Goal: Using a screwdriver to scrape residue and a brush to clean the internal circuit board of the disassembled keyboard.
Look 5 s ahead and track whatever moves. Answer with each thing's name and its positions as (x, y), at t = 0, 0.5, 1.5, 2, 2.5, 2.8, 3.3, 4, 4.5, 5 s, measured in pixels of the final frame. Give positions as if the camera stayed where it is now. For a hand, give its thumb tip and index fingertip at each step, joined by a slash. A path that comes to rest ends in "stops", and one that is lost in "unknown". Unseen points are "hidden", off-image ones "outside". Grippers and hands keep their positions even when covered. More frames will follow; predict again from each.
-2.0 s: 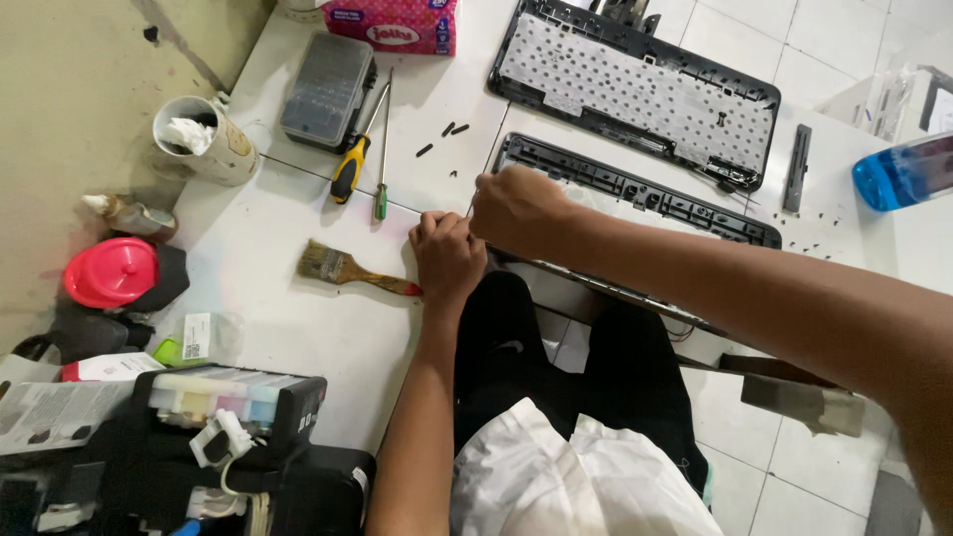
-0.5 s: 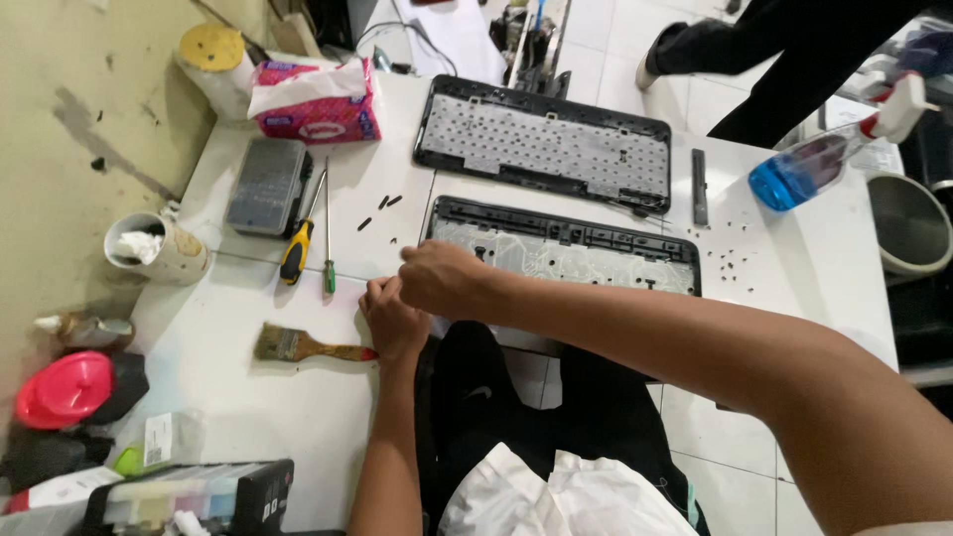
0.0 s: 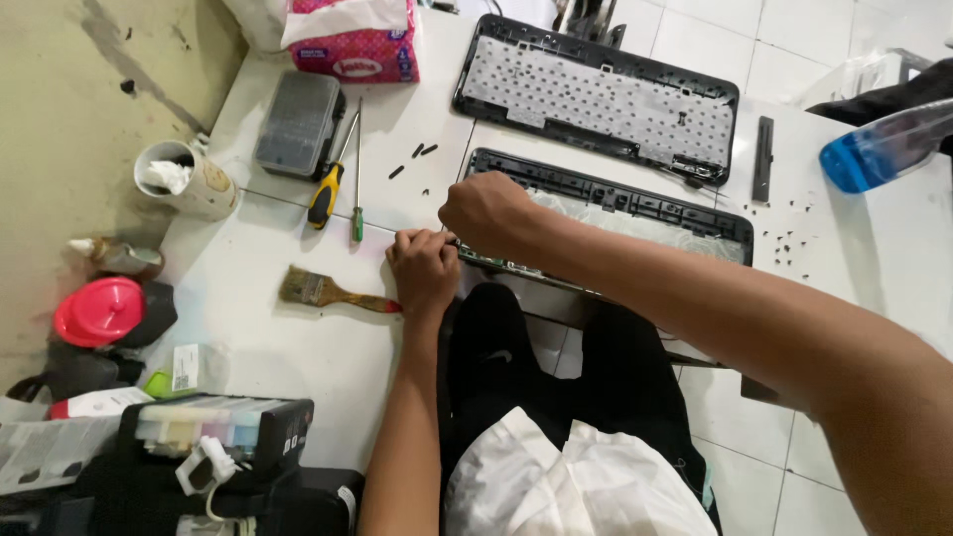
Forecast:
right hand: (469, 227)/(478, 238) (455, 230)/(471, 242) (477, 227)/(495, 235) (471, 235)/(489, 238) (461, 249)/(482, 253) (471, 236)/(496, 240) (464, 245)/(488, 245) (479, 228)/(494, 238) (478, 227)/(484, 224) (470, 239)/(496, 248)

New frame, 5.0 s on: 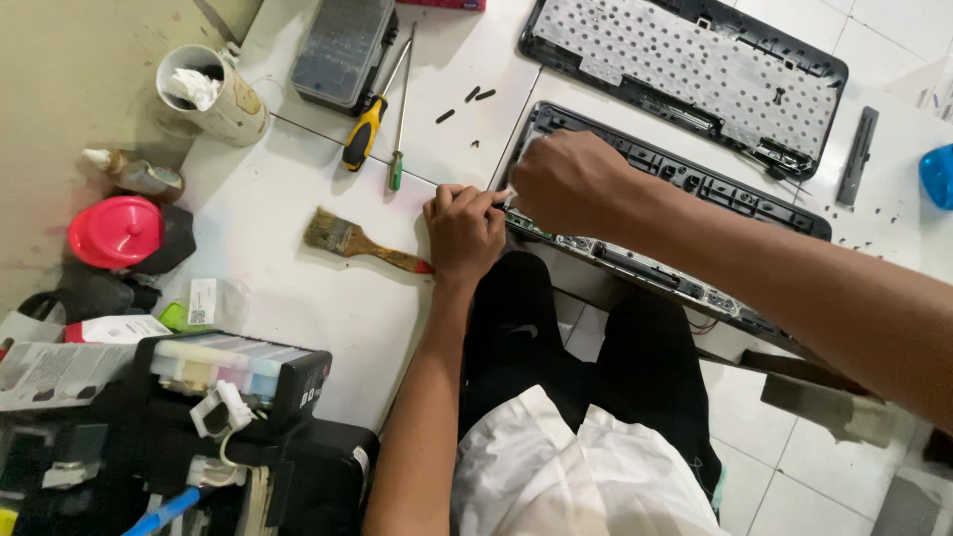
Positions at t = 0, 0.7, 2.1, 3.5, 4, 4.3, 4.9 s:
black and silver precision screwdriver: hidden hidden (523, 196) (649, 194) stops
right hand: (522, 202)/(549, 216) (516, 196)/(543, 207) (547, 179)/(565, 202) (645, 210)/(655, 202) stops

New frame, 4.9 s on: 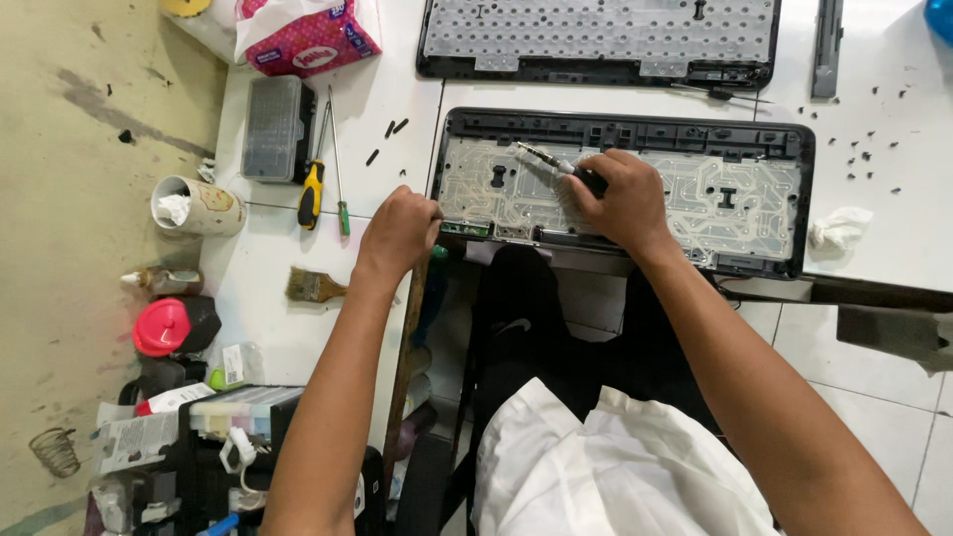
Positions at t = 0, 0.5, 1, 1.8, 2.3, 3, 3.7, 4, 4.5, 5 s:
left hand: (439, 234)/(438, 232) (439, 229)/(439, 225) (439, 229)/(438, 231) (444, 232)/(431, 230) (441, 229)/(429, 242) (430, 226)/(447, 202) (433, 223)/(462, 203) (440, 226)/(458, 208) (445, 232)/(451, 202) (409, 213)/(405, 189)

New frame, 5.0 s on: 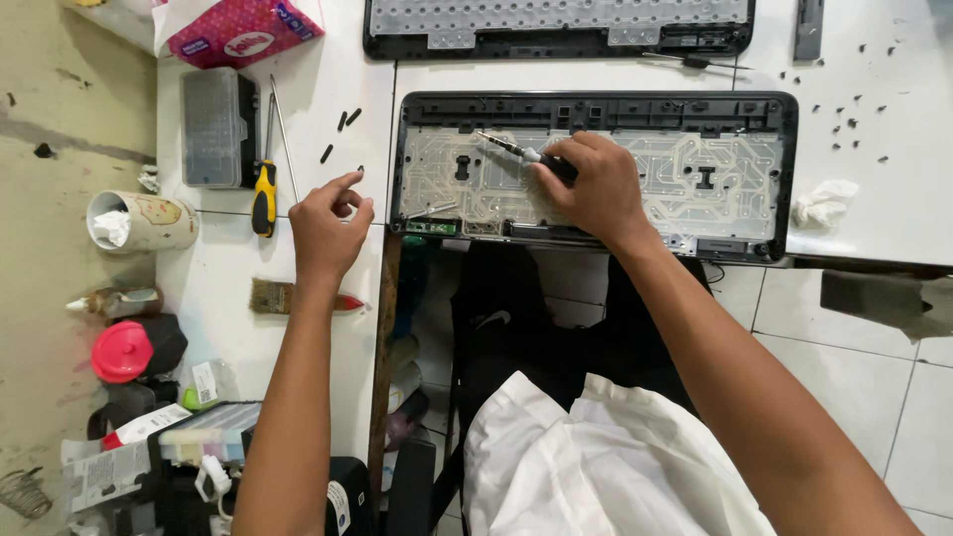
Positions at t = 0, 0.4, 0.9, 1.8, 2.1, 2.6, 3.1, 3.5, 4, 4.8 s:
black and silver precision screwdriver: (533, 156) (532, 157) (531, 156) (531, 154) (532, 154) (531, 152) (529, 152) (521, 156) (507, 158) (507, 158)
thin metal strip: (432, 210) (432, 210) (432, 210) (432, 210) (432, 210) (432, 210) (432, 210) (432, 210) (405, 215) (410, 221)
left hand: (369, 211)/(363, 185) (406, 226)/(404, 220) (403, 216)/(401, 218) (356, 188)/(352, 179) (439, 211)/(435, 206) (435, 220)/(436, 202) (410, 207)/(410, 194) (383, 197)/(385, 192) (376, 186)/(377, 191) (387, 192)/(379, 193)
right hand: (538, 173)/(547, 164) (538, 172)/(549, 163) (537, 171)/(548, 162) (537, 170)/(550, 162) (537, 169)/(549, 161) (535, 169)/(547, 161) (535, 169)/(546, 160) (528, 175)/(535, 157) (429, 224)/(434, 215) (437, 231)/(446, 232)

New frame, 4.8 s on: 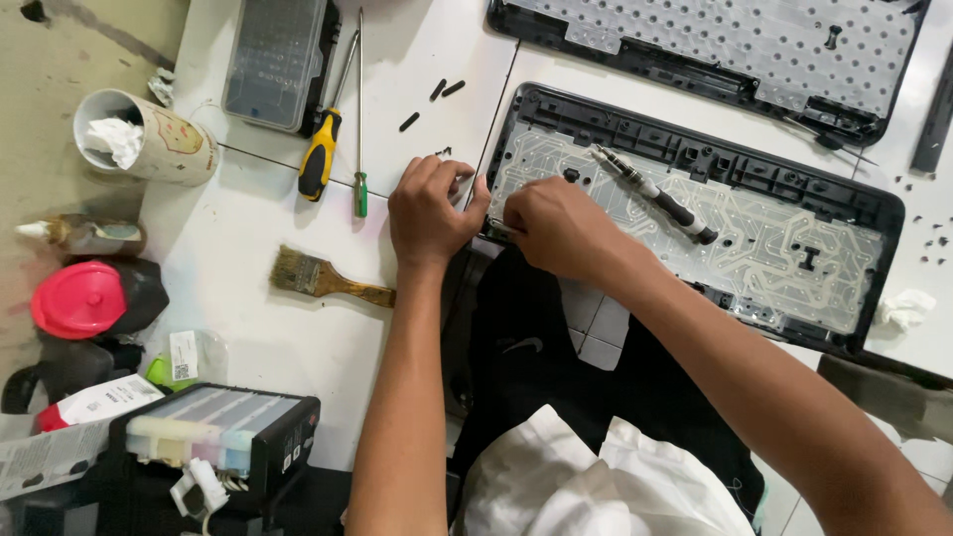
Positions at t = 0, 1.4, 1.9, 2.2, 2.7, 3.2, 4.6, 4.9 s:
thin metal strip: (499, 226) (505, 226) (536, 202) (552, 191) (524, 224) (513, 228) (424, 178) (421, 177)
left hand: (483, 188)/(471, 186) (483, 185)/(472, 186) (482, 188)/(471, 187) (481, 190)/(471, 189) (435, 169)/(449, 169) (446, 170)/(454, 170) (391, 167)/(409, 184) (466, 181)/(450, 205)
right hand: (519, 242)/(529, 247) (512, 238)/(520, 236) (543, 231)/(530, 218) (549, 221)/(540, 206) (544, 239)/(538, 227) (533, 249)/(532, 243) (443, 180)/(440, 180) (515, 203)/(506, 189)

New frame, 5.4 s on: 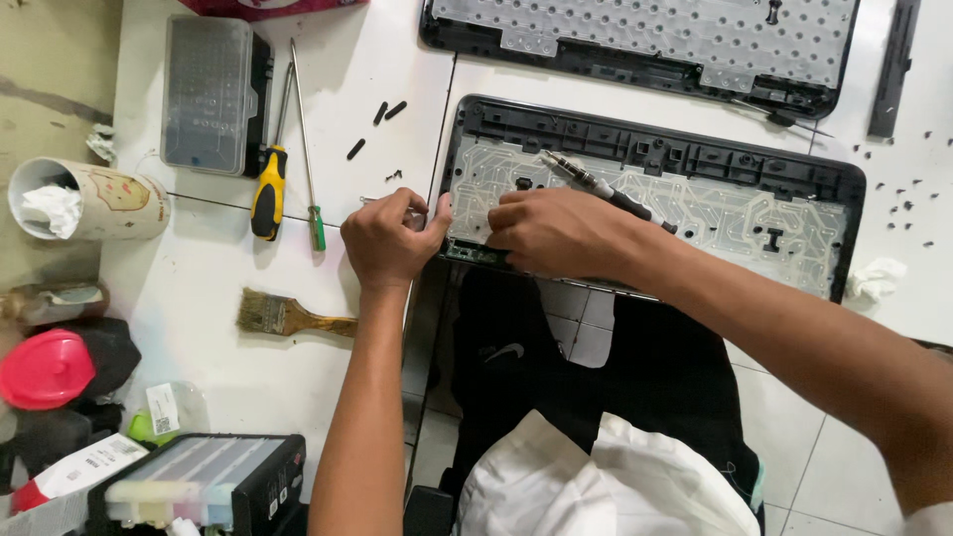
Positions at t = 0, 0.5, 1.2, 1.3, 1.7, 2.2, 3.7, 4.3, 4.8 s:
left hand: (446, 205)/(424, 224) (446, 203)/(424, 225) (444, 200)/(423, 222) (443, 201)/(424, 223) (445, 204)/(422, 223) (448, 208)/(420, 225) (430, 198)/(420, 226) (420, 200)/(414, 222) (419, 197)/(412, 221)
right hand: (510, 263)/(513, 261) (504, 263)/(510, 262) (480, 259)/(479, 255) (476, 255)/(477, 252) (476, 247)/(477, 251) (479, 240)/(477, 251) (497, 276)/(485, 261) (473, 233)/(452, 240) (459, 232)/(445, 241)

